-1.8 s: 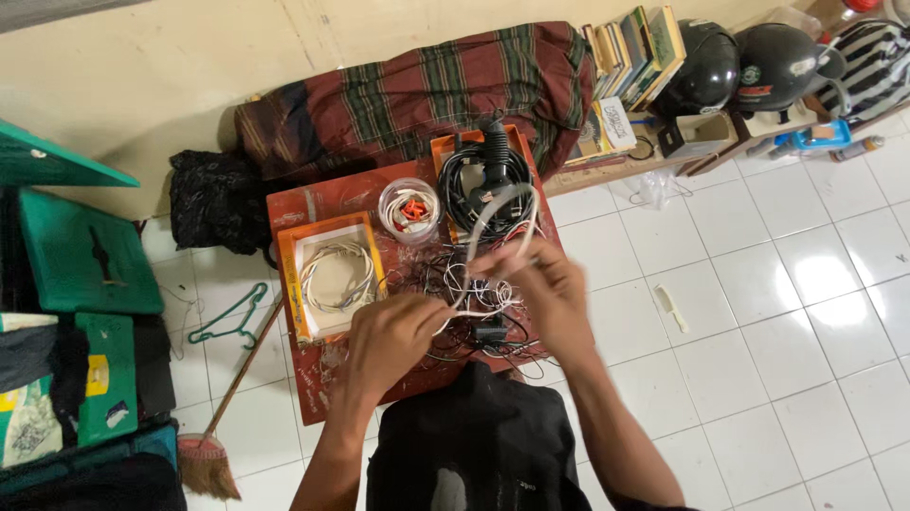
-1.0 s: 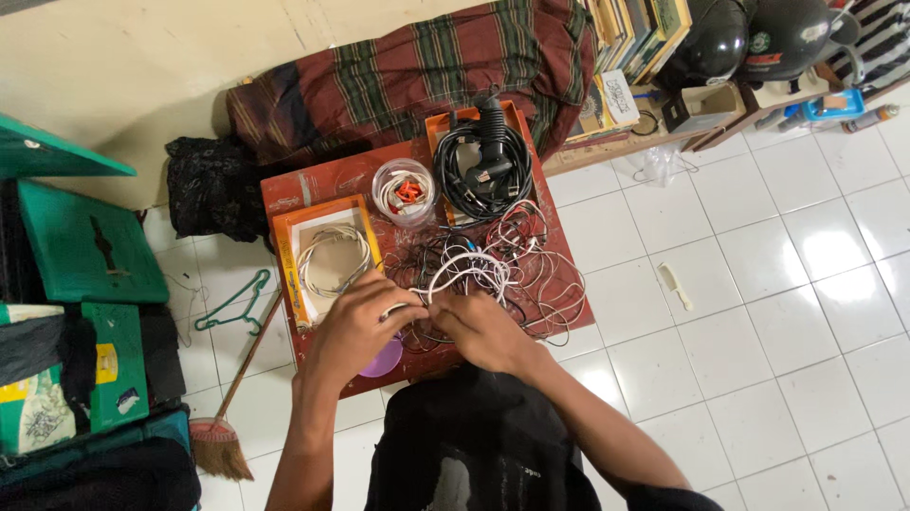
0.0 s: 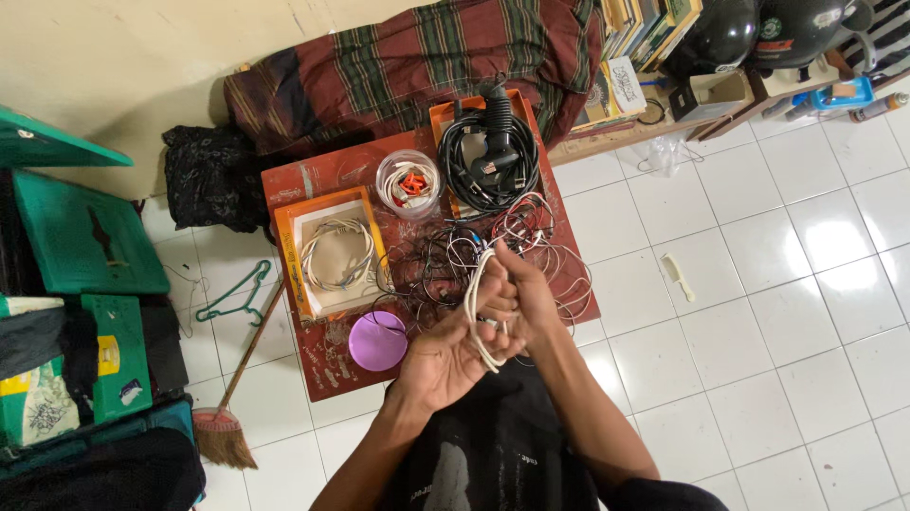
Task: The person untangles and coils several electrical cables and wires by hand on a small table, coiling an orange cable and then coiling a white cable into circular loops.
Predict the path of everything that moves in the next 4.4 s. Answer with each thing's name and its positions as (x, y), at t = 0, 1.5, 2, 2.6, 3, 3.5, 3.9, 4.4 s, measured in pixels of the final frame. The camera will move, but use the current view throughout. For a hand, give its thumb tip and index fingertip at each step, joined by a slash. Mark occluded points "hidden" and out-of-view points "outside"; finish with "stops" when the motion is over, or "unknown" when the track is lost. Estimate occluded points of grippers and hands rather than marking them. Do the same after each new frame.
white cable: (483, 308) (451, 303) (451, 306) (525, 253) (512, 256) (477, 280) (470, 286) (459, 296)
left hand: (456, 315)/(491, 294) (428, 296)/(441, 289) (463, 313)/(443, 270) (296, 292)/(326, 271) (407, 311)/(415, 307) (457, 293)/(471, 268) (472, 311)/(471, 278) (352, 389)/(389, 270)
right hand: (502, 241)/(504, 276) (470, 250)/(459, 269) (471, 259)/(463, 281) (576, 213)/(563, 232) (554, 212)/(541, 231) (517, 242)/(502, 260) (507, 248)/(491, 265) (525, 222)/(511, 242)

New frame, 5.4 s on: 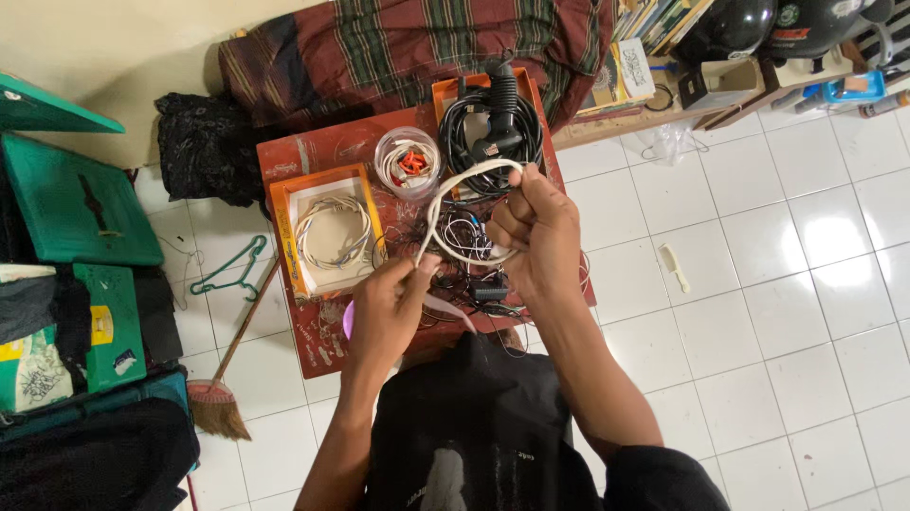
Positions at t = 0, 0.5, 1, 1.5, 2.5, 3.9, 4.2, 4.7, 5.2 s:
white cable: (472, 220) (459, 236) (453, 257) (436, 275) (456, 302) (454, 301) (448, 292) (464, 283) (464, 279)
left hand: (429, 269)/(434, 275) (437, 269)/(454, 236) (437, 288)/(455, 267) (429, 300)/(430, 272) (436, 269)/(445, 265) (429, 271)/(429, 274) (425, 274)/(423, 275) (406, 266)/(409, 266) (406, 271)/(407, 269)
right hand: (532, 170)/(518, 184) (516, 210)/(496, 223) (495, 218)/(479, 234) (459, 229)/(447, 249) (464, 285)/(461, 254) (465, 311)/(472, 276) (469, 288)/(459, 269) (574, 265)/(534, 269) (585, 247)/(545, 229)

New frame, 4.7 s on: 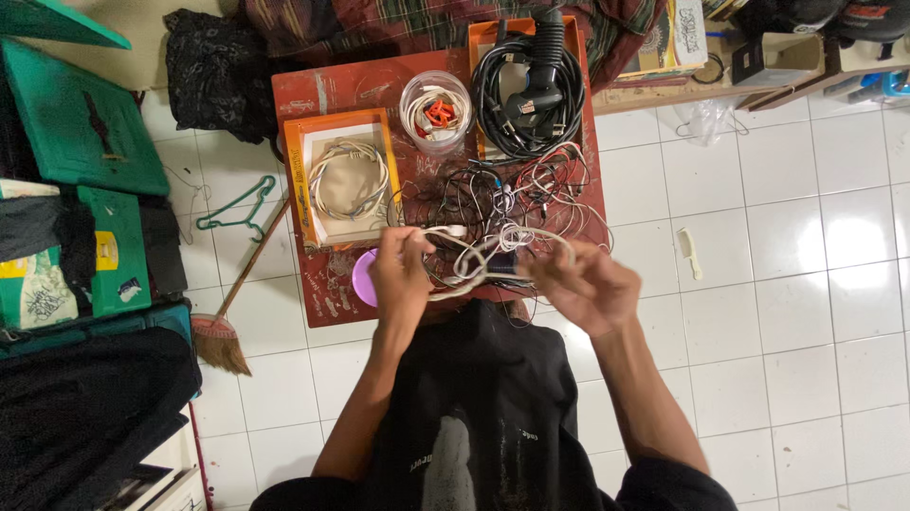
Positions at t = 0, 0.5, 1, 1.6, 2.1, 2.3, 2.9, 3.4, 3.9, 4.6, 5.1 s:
white cable: (479, 261) (479, 257) (473, 262) (457, 301) (452, 281) (458, 277) (452, 286) (463, 276) (476, 266) (496, 282) (502, 288)
left hand: (418, 235)/(420, 236) (417, 241)/(418, 239) (409, 241)/(416, 238) (433, 268)/(448, 270) (421, 254)/(423, 244) (420, 254)/(417, 243) (433, 290)/(449, 240) (264, 233)/(308, 221) (427, 275)/(409, 237) (464, 261)/(475, 245) (468, 271)/(482, 239)
right hand: (602, 254)/(559, 255) (617, 237)/(576, 212) (558, 191)/(535, 188) (493, 182)/(497, 207) (462, 259)/(438, 258) (466, 253)/(447, 268) (471, 246)/(461, 274) (491, 240)/(487, 269) (497, 237)/(501, 267) (515, 240)/(518, 270) (520, 232)/(522, 265)

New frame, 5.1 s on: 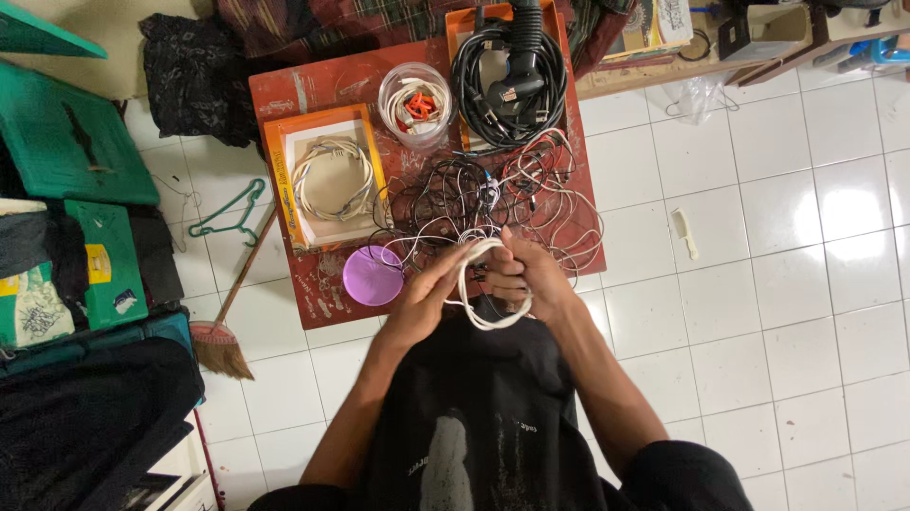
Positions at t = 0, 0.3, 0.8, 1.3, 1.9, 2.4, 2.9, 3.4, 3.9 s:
white cable: (492, 284) (467, 263) (470, 265) (466, 264) (484, 251) (440, 260) (425, 279) (429, 265) (367, 247)
left hand: (457, 268)/(470, 236) (416, 248)/(442, 232) (448, 278)/(451, 245) (373, 290)/(435, 249) (460, 255)/(471, 247) (397, 246)/(408, 261) (389, 260)/(396, 274) (391, 237)/(404, 254) (318, 238)/(342, 243)
right hand: (509, 227)/(512, 259) (508, 229)/(491, 255) (506, 239)/(493, 261) (508, 238)/(495, 258) (531, 234)/(507, 254) (475, 245)/(461, 264) (455, 296)/(441, 275) (436, 300)/(438, 287) (420, 312)/(421, 304)

